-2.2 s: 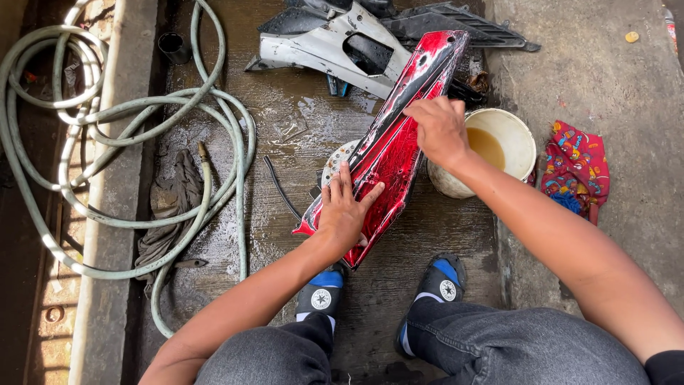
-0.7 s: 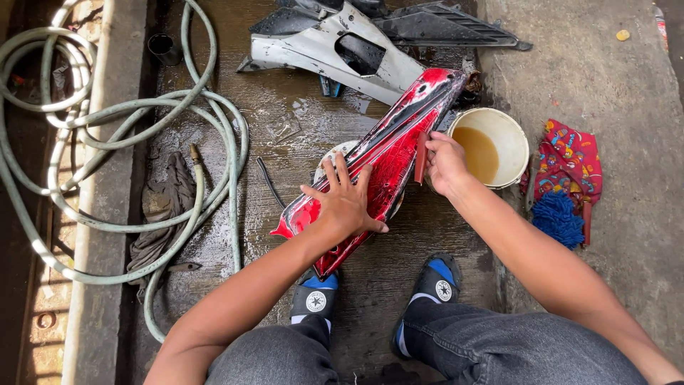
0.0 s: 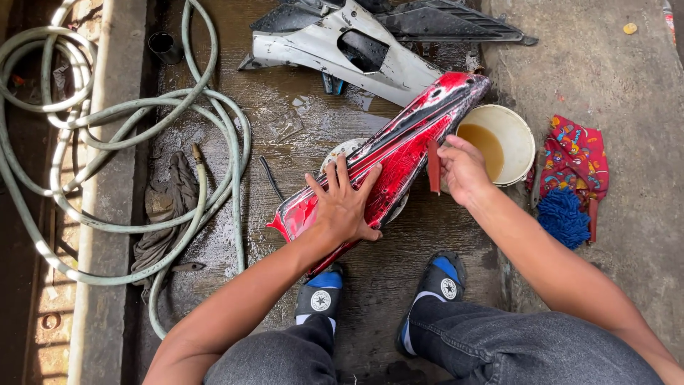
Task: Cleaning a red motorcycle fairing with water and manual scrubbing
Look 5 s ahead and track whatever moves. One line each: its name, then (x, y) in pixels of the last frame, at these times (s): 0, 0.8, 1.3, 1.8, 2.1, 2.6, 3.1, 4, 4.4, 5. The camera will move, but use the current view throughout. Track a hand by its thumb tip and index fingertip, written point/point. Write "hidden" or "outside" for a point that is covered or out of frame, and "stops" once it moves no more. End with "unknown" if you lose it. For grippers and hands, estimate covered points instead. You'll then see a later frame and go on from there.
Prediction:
red motorcycle fairing: (376, 169) (380, 157) (360, 152) (352, 184) (351, 181) (345, 186) (344, 185) (332, 196) (332, 197) (343, 192)
folded reddish-brown sandpaper strip: (434, 167) (429, 159) (457, 163) (431, 175) (415, 183) (387, 196) (385, 194) (391, 184) stops
left hand: (380, 239)/(376, 161) (393, 220)/(369, 148) (347, 235)/(341, 148) (345, 256)/(349, 184) (369, 229)/(373, 170) (363, 229)/(372, 174) (362, 226)/(371, 176) (356, 232)/(362, 183) (353, 232)/(357, 185) (360, 233)/(371, 179)
right hand: (440, 152)/(450, 136) (434, 143)/(431, 121) (460, 146)/(459, 127) (400, 183)/(384, 177) (400, 187)/(383, 180) (395, 202)/(384, 192) (380, 192)/(377, 189) (478, 136)/(469, 141) (366, 183)/(352, 179) (483, 138)/(482, 143)

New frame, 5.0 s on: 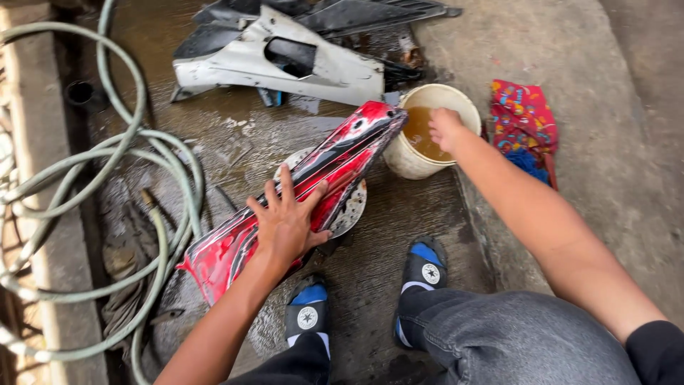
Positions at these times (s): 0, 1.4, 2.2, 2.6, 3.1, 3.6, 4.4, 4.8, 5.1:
folded reddish-brown sandpaper strip: (341, 183) (322, 197) (343, 161) (348, 160) (324, 176) hidden hidden hidden hidden
left hand: (326, 237)/(324, 181) (328, 235)/(313, 176) (335, 230)/(301, 170) stops
right hand: (433, 109)/(434, 114) (336, 196)/(327, 192) (356, 163)/(344, 160) (362, 160)/(347, 157) (331, 177)/(322, 172) (346, 164)/(339, 158) (353, 162)/(345, 157) (341, 169)/(331, 167) (349, 164)/(340, 159)

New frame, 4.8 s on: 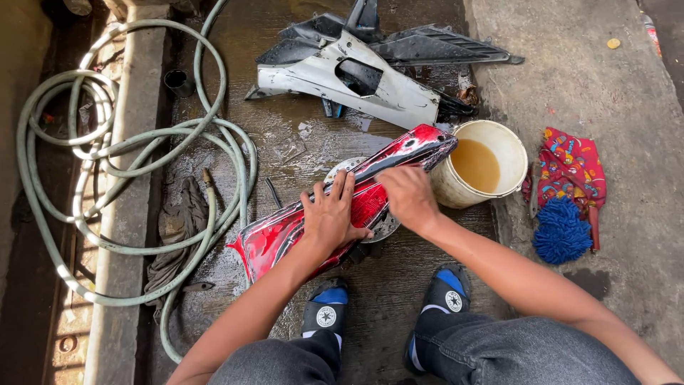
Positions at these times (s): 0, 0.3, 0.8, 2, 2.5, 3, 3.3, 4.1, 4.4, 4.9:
right hand: (388, 181)/(378, 178) (395, 178)/(388, 173) (371, 189)/(362, 186) (393, 174)/(384, 169) (398, 173)/(390, 169) (383, 182)/(372, 181) (384, 181)/(374, 179) (392, 174)/(383, 173) (381, 181)/(368, 178) (382, 184)/(370, 179)

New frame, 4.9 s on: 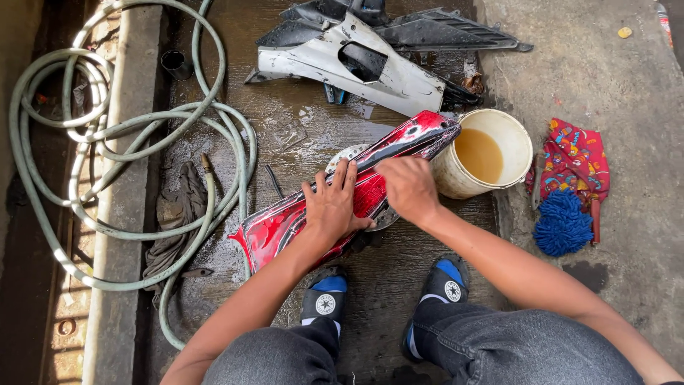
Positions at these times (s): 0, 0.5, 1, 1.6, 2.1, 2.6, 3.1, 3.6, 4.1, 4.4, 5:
right hand: (388, 174)/(375, 169) (398, 170)/(386, 164) (387, 178)/(373, 173) (390, 173)/(377, 170) (396, 171)/(386, 165) (384, 177)/(370, 177) (394, 172)/(385, 168) (384, 177)/(370, 176) (389, 173)/(375, 167) (388, 178)/(375, 166) (402, 177)/(388, 162)

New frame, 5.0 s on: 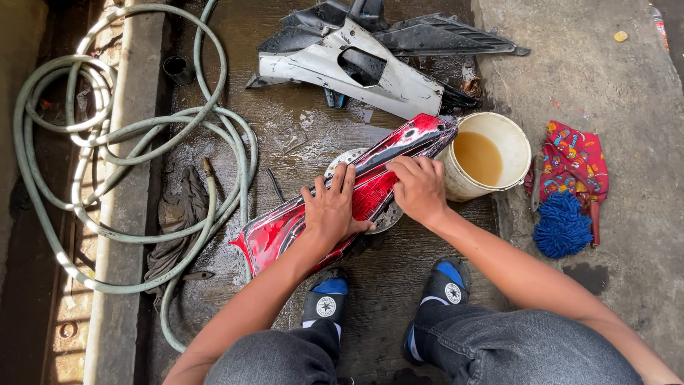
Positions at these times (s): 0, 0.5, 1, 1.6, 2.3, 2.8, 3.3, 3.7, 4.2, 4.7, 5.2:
red motorcycle fairing: (344, 192) (344, 193) (344, 193) (344, 193) (345, 194) (345, 193) (344, 193) (345, 192) (354, 189) (362, 191) (358, 195)
folded reddish-brown sandpaper strip: hidden hidden hidden hidden hidden hidden hidden hidden (437, 143) (387, 164) (325, 177)
left hand: (371, 229)/(350, 166) (372, 229)/(351, 166) (371, 229)/(351, 166) (370, 229)/(350, 165) (370, 227)/(351, 166) (369, 227)/(350, 166) (370, 228)/(350, 167) (370, 227)/(349, 166) (375, 229)/(347, 169) (378, 186)/(380, 155) (333, 182)/(337, 169)
right hand: (401, 180)/(388, 166) (392, 184)/(377, 176) (393, 183)/(377, 176) (391, 185)/(378, 170) (389, 191)/(372, 169) (383, 198)/(359, 183) (397, 189)/(378, 167) (395, 190)/(372, 173) (434, 150)/(424, 134) (416, 152)/(410, 145) (481, 149)/(475, 154)

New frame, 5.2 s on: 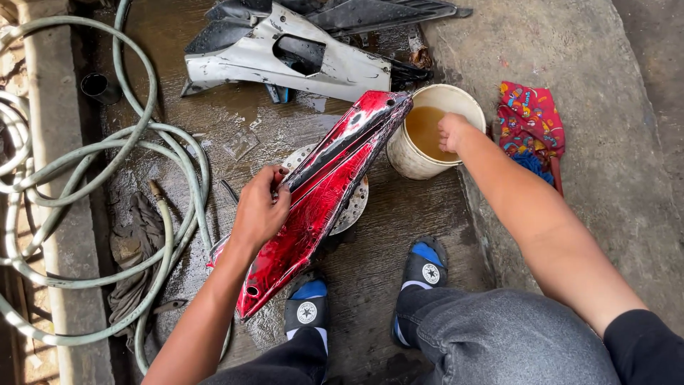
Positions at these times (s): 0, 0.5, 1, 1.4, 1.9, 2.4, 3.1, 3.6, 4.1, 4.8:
red motorcycle fairing: (316, 198) (312, 200) (312, 202) (313, 207) (314, 203) (310, 204) (309, 213) (306, 209) (302, 212) (313, 205)
folded reddish-brown sandpaper strip: (278, 185) hidden hidden hidden hidden (283, 189) (275, 201) (269, 199) (272, 195) (278, 193)
left hand: (287, 190)/(290, 174) (315, 210)/(291, 172) (320, 219)/(291, 180) (319, 222)/(288, 184) (317, 220)/(286, 181) (312, 223)/(285, 184) (315, 227)/(281, 187) (313, 221)/(279, 179) (314, 223)/(283, 183) (321, 221)/(289, 181)
right hand: (443, 121)/(437, 127) (373, 122)/(361, 131) (370, 165)/(362, 147) (432, 116)/(428, 119) (433, 97)/(426, 105) (307, 211)/(290, 195) (425, 116)/(419, 119) (430, 107)/(424, 114) (310, 197)/(293, 180) (449, 116)/(450, 119)

